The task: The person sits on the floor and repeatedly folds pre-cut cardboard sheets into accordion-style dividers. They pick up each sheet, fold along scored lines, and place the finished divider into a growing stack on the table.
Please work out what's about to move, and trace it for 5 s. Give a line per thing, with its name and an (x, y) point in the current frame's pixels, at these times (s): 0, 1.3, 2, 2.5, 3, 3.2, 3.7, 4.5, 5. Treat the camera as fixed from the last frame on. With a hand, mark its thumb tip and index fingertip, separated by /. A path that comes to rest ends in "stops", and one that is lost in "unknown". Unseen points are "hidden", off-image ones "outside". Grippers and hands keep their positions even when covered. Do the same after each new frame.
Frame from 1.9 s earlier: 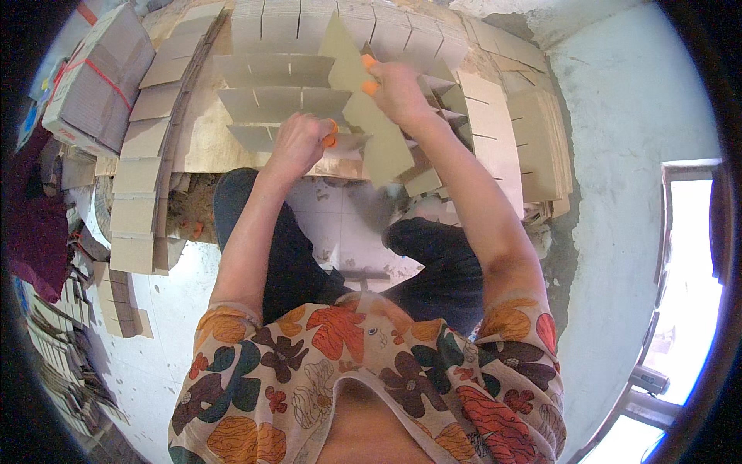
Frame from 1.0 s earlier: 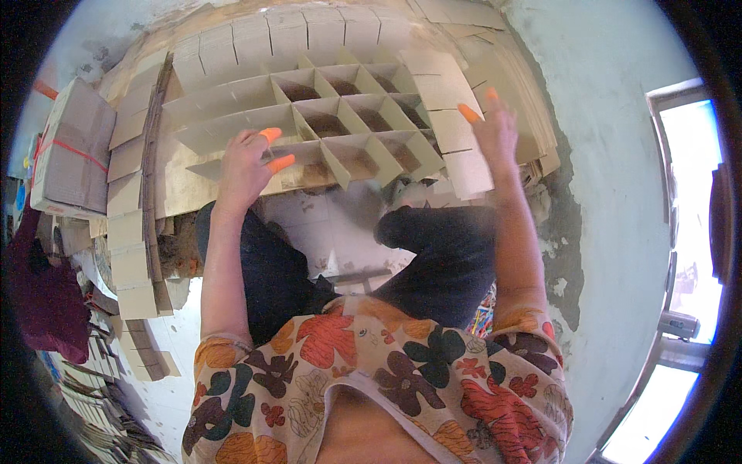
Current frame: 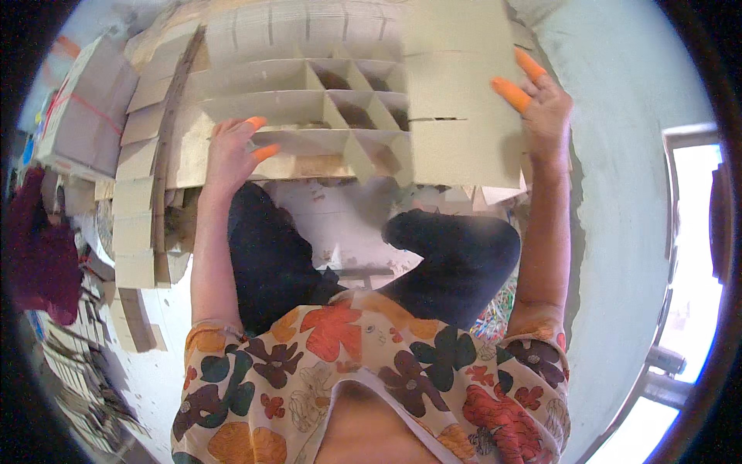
assembled cardboard grid divider: (325, 114) (322, 108) (334, 112) (351, 108) (333, 107) (321, 112) (312, 141) (311, 98) (314, 103)
short slotted cardboard strip: (461, 93) (293, 99) (295, 114) (295, 114) (295, 114) (295, 114) hidden hidden hidden
short slotted cardboard strip: hidden (454, 105) (454, 105) (528, 113) (493, 90) (452, 83) (228, 99) (229, 109) (236, 116)
left hand: (272, 145)/(262, 123) (278, 135)/(275, 128) (278, 139)/(271, 117) (272, 138)/(264, 123) (260, 141)/(246, 117) (241, 148)/(227, 126) (244, 138)/(243, 129) (247, 132)/(246, 122) (250, 133)/(246, 108)
right hand: (495, 84)/(513, 57) (298, 85)/(299, 77) (462, 98)/(485, 76) (536, 134)/(538, 140) (511, 101)/(514, 98) (493, 81)/(506, 57) (274, 79)/(281, 46) (254, 100)/(254, 93) (270, 132)/(281, 113)

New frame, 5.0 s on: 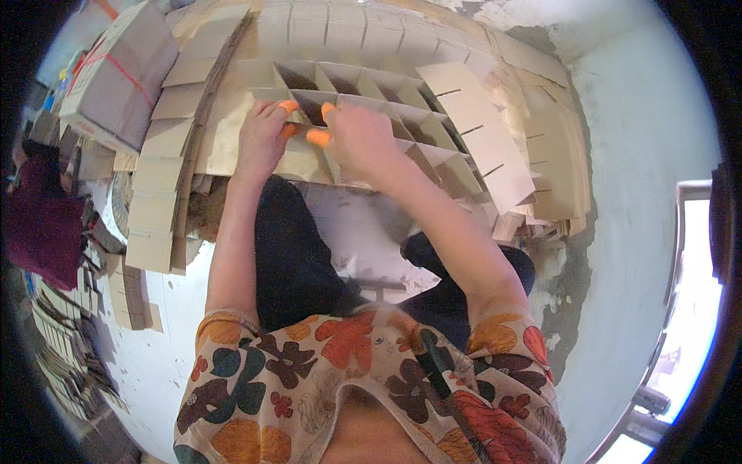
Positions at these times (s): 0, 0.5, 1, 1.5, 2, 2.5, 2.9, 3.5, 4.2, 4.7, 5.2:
assembled cardboard grid divider: (371, 116) (390, 115) (412, 113) (393, 121) (399, 129) (209, 60) (183, 119) stops
short slotted cardboard strip: (299, 116) (332, 97) hidden hidden hidden hidden hidden hidden hidden hidden hidden
short slotted cardboard strip: (478, 132) (483, 123) (589, 122) (577, 102) (572, 83) (563, 84) (541, 71) (515, 130) (521, 106) (545, 68) (558, 78)
left hand: (295, 132)/(296, 106) (323, 113)/(342, 53) (337, 98)/(343, 64) (359, 139)/(353, 128) (358, 143)/(358, 138) (193, 105)/(190, 83) (238, 123)/(207, 113) (302, 190)/(283, 173) (298, 187)/(281, 174) (299, 178)/(282, 164) (421, 66)/(416, 43)
right hand: (320, 136)/(333, 118) (501, 155)/(520, 135) (581, 149)/(576, 145) (565, 124)/(567, 119) (549, 111)/(554, 102) (557, 118)/(557, 108) (550, 111)/(553, 102) (518, 157)/(530, 134) (528, 146)/(542, 126) (521, 131)/(542, 100) (528, 126)/(558, 104)

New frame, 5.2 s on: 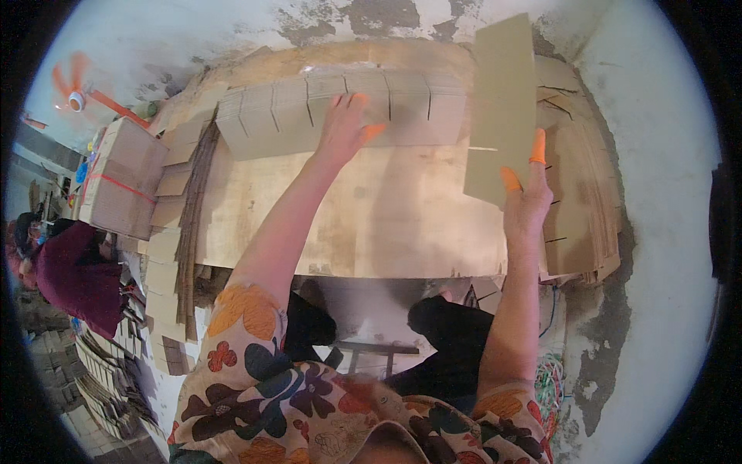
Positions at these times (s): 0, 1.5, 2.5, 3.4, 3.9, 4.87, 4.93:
short slotted cardboard strip: (502, 110) (479, 116) (469, 119) (457, 119) (458, 125) stops
long slotted cardboard strip: hidden (344, 127) (382, 182) (396, 222) stops
long slotted cardboard strip: hidden hidden hidden (330, 131) (353, 159) (375, 174) (375, 174)
left hand: (379, 128)/(366, 104) (406, 137)/(406, 135) (444, 156)/(424, 143) (409, 111)/(410, 104) (437, 136)/(425, 125) (401, 100)/(401, 97) (401, 100)/(401, 96)
right hand: (510, 172)/(543, 132) (484, 169)/(511, 129) (476, 190)/(490, 146) (468, 190)/(487, 152) (473, 199)/(486, 159) (470, 212)/(483, 176) (471, 214)/(483, 177)

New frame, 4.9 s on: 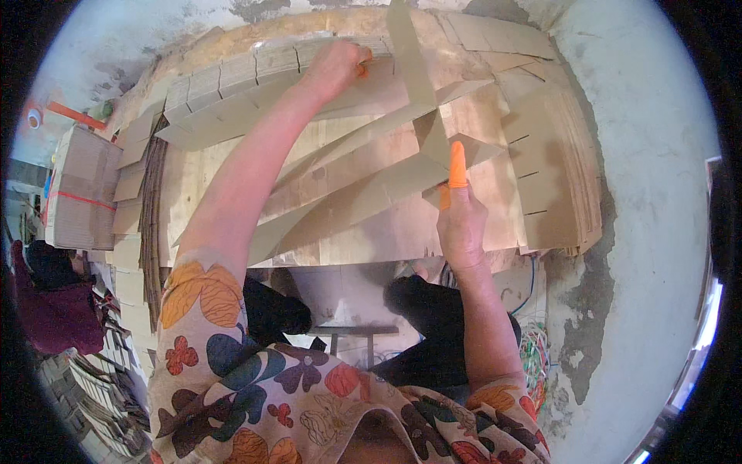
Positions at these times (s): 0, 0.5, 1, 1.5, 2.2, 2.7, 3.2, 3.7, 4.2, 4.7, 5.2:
short slotted cardboard strip: (422, 99) (421, 99) (425, 106) (424, 106) (417, 152) (420, 166) (424, 166) (422, 173) (434, 188) stops
long slotted cardboard strip: (362, 200) (362, 200) (362, 200) (362, 200) (326, 232) (338, 242) (324, 223) (329, 227) (336, 226) stops
long slotted cardboard strip: (336, 148) (336, 148) (336, 148) (336, 148) (315, 187) (320, 186) (305, 181) (306, 191) (319, 187) stops
long slotted cardboard strip: (272, 102) (276, 109) (298, 108) (296, 112) (280, 123) (280, 146) (274, 150) (278, 162) (296, 151) stops
left hand: (360, 69)/(360, 65) (360, 68)/(359, 65) (373, 68)/(371, 61) (361, 72)/(358, 63) (371, 97)/(369, 88) (358, 126)/(348, 103) (323, 232)/(329, 216) (333, 229)/(330, 215) (328, 242)/(321, 208) (322, 241)/(315, 211) (328, 240)/(318, 215)
right hand: (443, 191)/(455, 151) (447, 202)/(451, 164) (451, 207)/(451, 168) (453, 213)/(451, 167) (443, 235)/(436, 194) (450, 231)/(447, 194) (453, 210)/(449, 195) (459, 237)/(456, 221) (545, 197)/(568, 183) (542, 204)/(560, 190) (550, 207)/(556, 195)

